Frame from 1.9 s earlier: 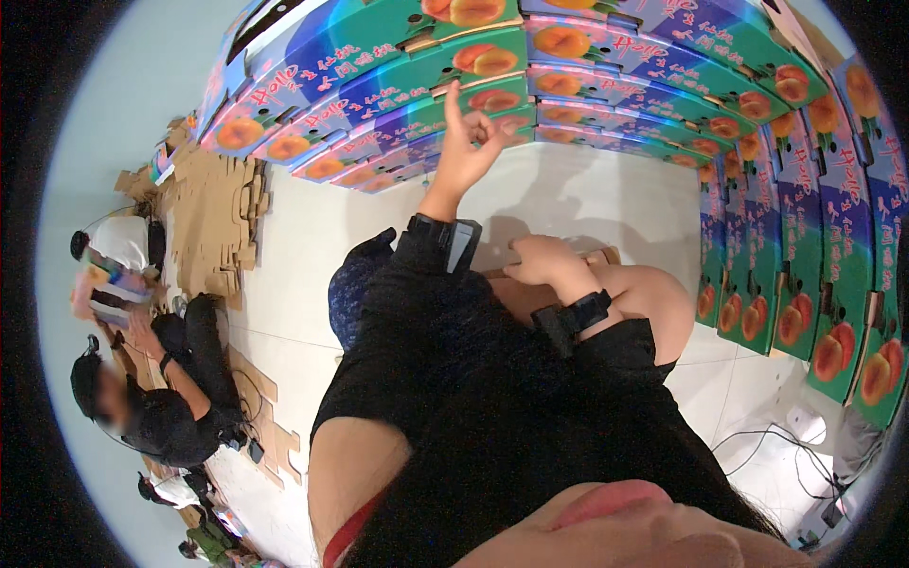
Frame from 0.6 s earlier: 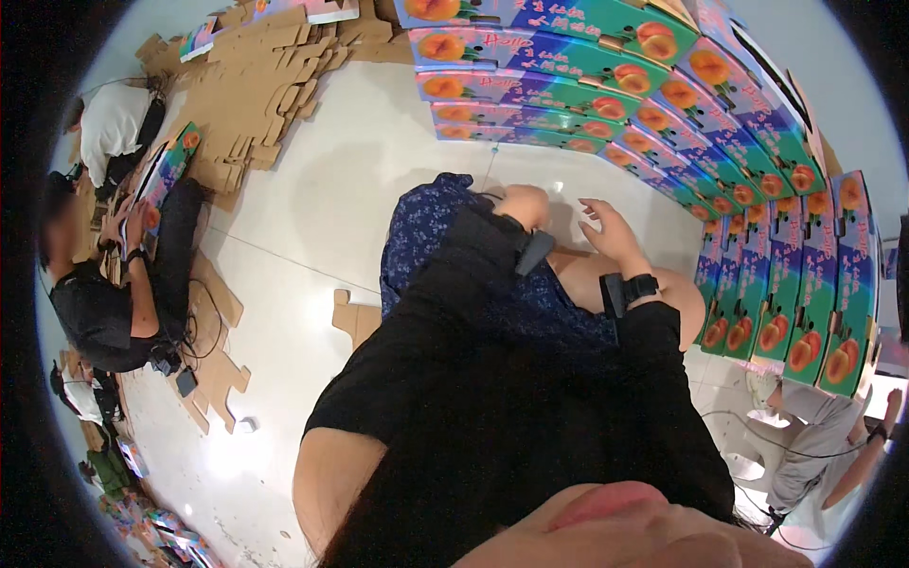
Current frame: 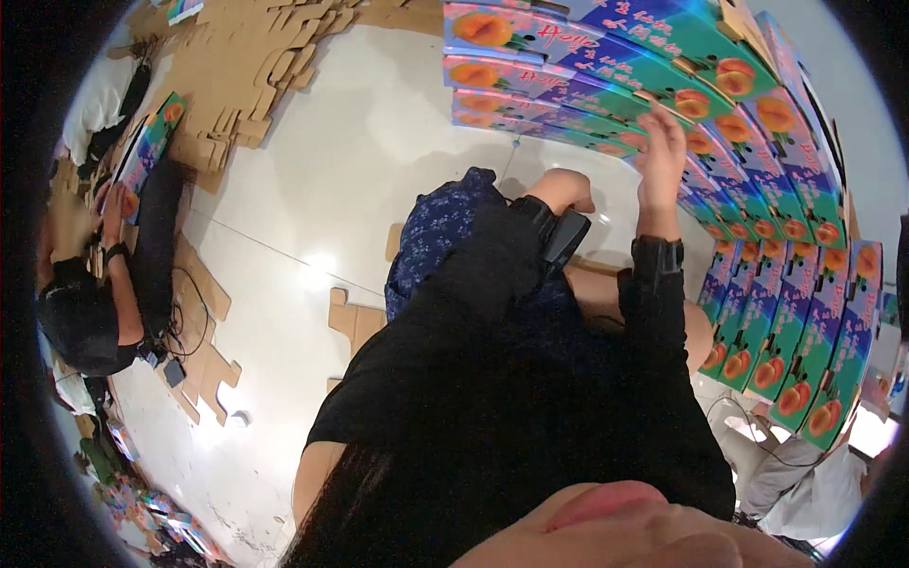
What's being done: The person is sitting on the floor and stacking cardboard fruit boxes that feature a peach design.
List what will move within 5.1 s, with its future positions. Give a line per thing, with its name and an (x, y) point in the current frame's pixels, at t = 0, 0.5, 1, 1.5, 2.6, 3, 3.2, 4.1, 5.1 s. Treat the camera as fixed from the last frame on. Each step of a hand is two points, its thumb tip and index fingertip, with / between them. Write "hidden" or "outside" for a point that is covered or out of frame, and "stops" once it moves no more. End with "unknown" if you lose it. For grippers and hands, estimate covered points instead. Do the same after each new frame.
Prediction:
left hand: (588, 213)/(573, 205) (598, 208)/(577, 202) (594, 206)/(577, 199) (597, 205)/(576, 195) (594, 205)/(578, 186) (586, 200)/(568, 179) (566, 155)/(545, 135) (498, 115)/(501, 117) (520, 107)/(528, 111)
right hand: (647, 121)/(652, 108) (638, 94)/(633, 89) (625, 82)/(617, 91) (621, 88)/(608, 93) (632, 175)/(629, 150) (597, 244)/(602, 227) (581, 239)/(585, 234) (567, 242)/(575, 234) (566, 242)/(574, 231)

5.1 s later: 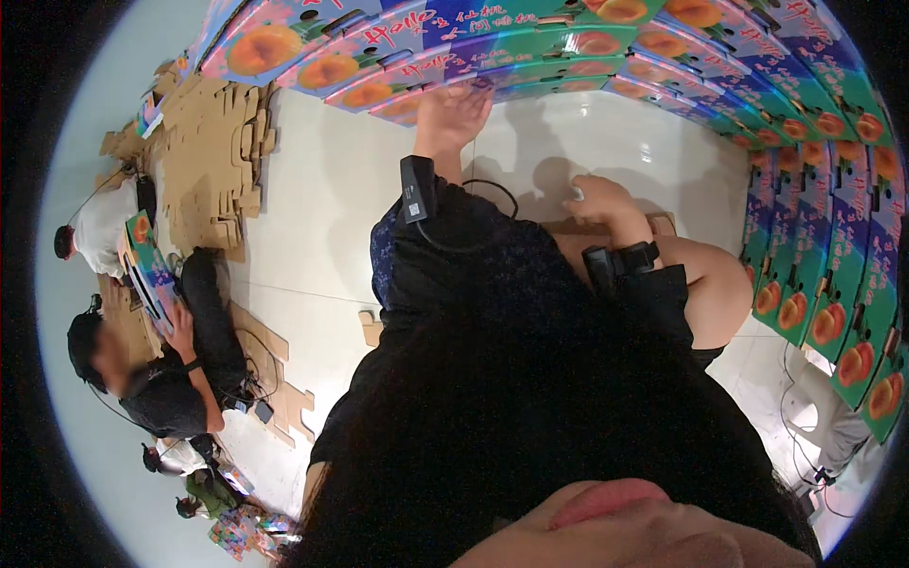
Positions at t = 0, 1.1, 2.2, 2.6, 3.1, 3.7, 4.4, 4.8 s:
peach-print cardboard fruit box: (149, 273) (149, 273) (296, 173) (295, 177) (304, 187) (224, 247) (519, 264) (626, 278)
left hand: (456, 85)/(471, 83) (459, 76)/(473, 78) (326, 214)/(279, 216) (327, 220)/(285, 201) (334, 227)/(296, 218) (293, 273)/(241, 292) (465, 351)/(383, 326) (543, 342)/(513, 301)
right hand: (567, 204)/(577, 187) (561, 204)/(569, 183) (685, 252)/(695, 239) (677, 238)/(682, 226) (674, 238)/(679, 230) (672, 248)/(675, 241) (532, 371)/(530, 289) (599, 313)/(604, 268)

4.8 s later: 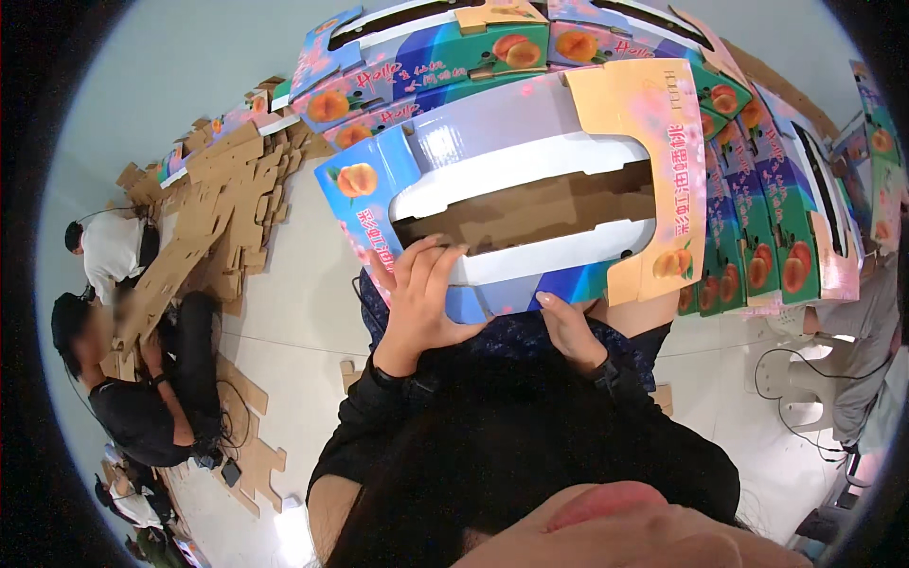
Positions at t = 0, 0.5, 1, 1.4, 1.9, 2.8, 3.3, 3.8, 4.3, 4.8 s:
peach-print cardboard fruit box: (518, 199) (604, 178) outside outside (401, 8) (400, 14) (400, 14) (400, 14) (400, 14) (396, 6)
left hand: (493, 310)/(461, 249) (501, 305)/(451, 248) (416, 265)/(402, 247) (427, 259)/(421, 253) (429, 259)/(424, 256) (428, 264)/(426, 262) (430, 265)/(427, 261) (425, 260)/(420, 254) (436, 233)/(425, 212) (465, 1)/outside
right hand: (536, 293)/(536, 265) (645, 268)/(644, 227) (765, 69)/(708, 41) outside outside/(415, 13) (650, 181)/(658, 164) (570, 261)/(569, 247) (552, 286)/(554, 272) (550, 285)/(553, 271) (541, 276)/(542, 260)

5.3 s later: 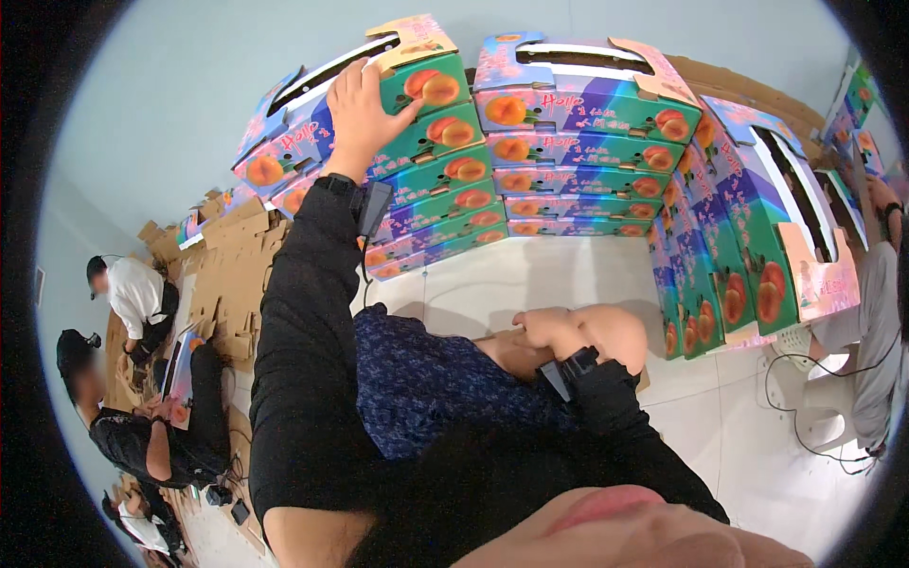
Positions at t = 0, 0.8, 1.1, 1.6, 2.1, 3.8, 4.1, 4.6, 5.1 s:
peach-print cardboard fruit box: (348, 102) (341, 101) (325, 111) (341, 111) (347, 111) (480, 136) (794, 153) (794, 183) (752, 191)
left hand: (416, 96)/(381, 65) (437, 100)/(404, 41) (412, 107)/(395, 50) (414, 106)/(406, 40) (400, 114)/(396, 54) (445, 355)/(444, 334) (465, 382)/(471, 370) stops
right hand: (517, 341)/(517, 322) (522, 347)/(521, 333) (519, 348)/(523, 332) (515, 344)/(518, 329) (516, 343)/(518, 325) (632, 270)/(609, 250) (817, 332)/(805, 273) (860, 298)/(841, 280) (836, 289)/(883, 302)

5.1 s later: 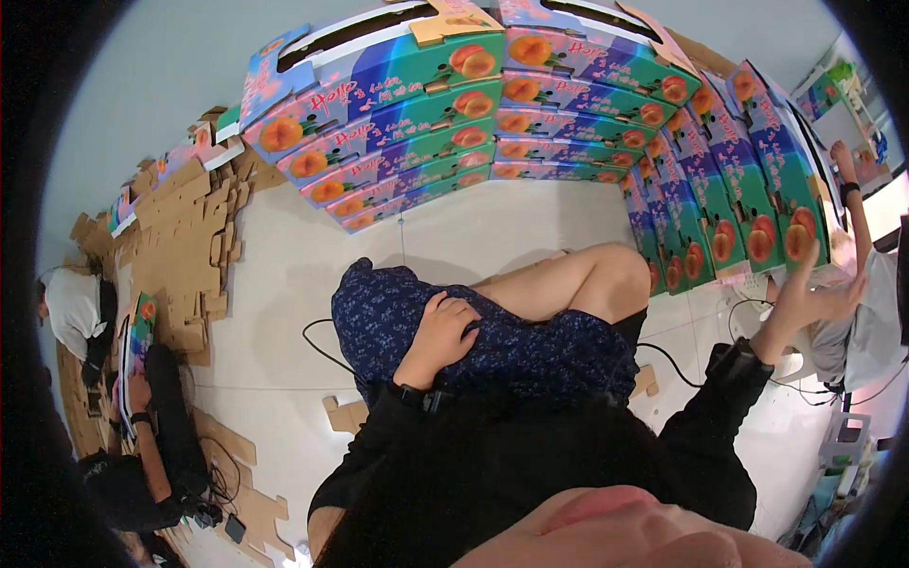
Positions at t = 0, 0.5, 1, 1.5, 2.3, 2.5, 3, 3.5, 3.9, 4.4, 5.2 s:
peach-print cardboard fruit box: (793, 168) (785, 160) (787, 158) (777, 155) (755, 166) stops
right hand: (824, 243)/(856, 258) (817, 180)/(836, 171) (808, 194)/(819, 177) (807, 198)/(816, 175) (778, 166)/(786, 145) (611, 238)/(605, 215) (490, 301)/(481, 290) (484, 306)/(478, 291) (486, 309)/(481, 294) (487, 281)/(469, 255) (442, 28)/(452, 3)

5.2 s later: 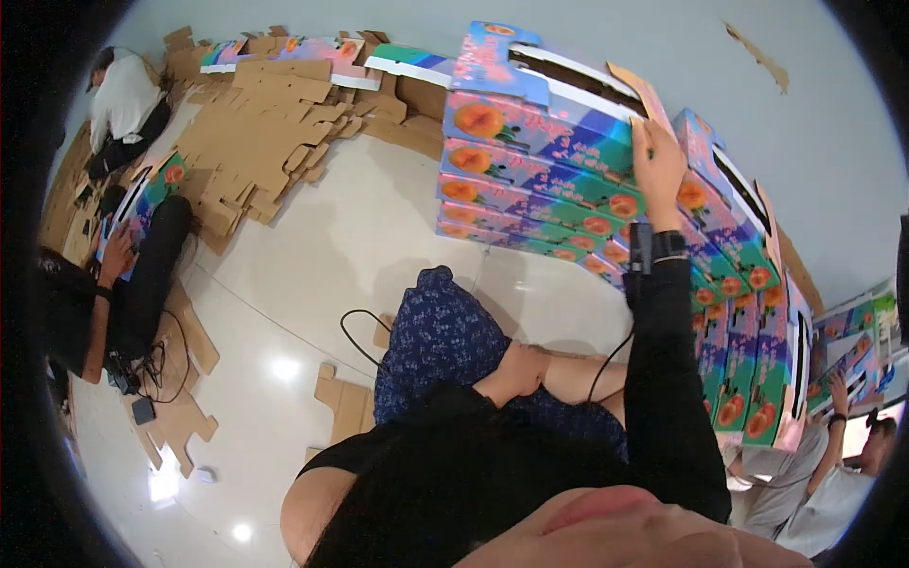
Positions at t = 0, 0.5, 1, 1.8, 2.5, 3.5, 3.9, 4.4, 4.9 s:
peach-print cardboard fruit box: (139, 206) (139, 206) (139, 206) (139, 206) (139, 206) (295, 270) (318, 289) (277, 258) (342, 9)
left hand: (533, 375)/(533, 367) (540, 392)/(541, 378) (536, 398)/(529, 382) (530, 355)/(526, 345) (536, 333)/(527, 326) (357, 261)/(309, 239) (367, 306)/(340, 268) (348, 281)/(286, 255) (467, 143)/(448, 14)
right hand: (641, 133)/(658, 117) (642, 139)/(643, 128) (641, 138)/(645, 124) (638, 136)/(639, 123) (636, 137)/(635, 124) (634, 132)/(633, 119) (634, 141)/(637, 129) stops

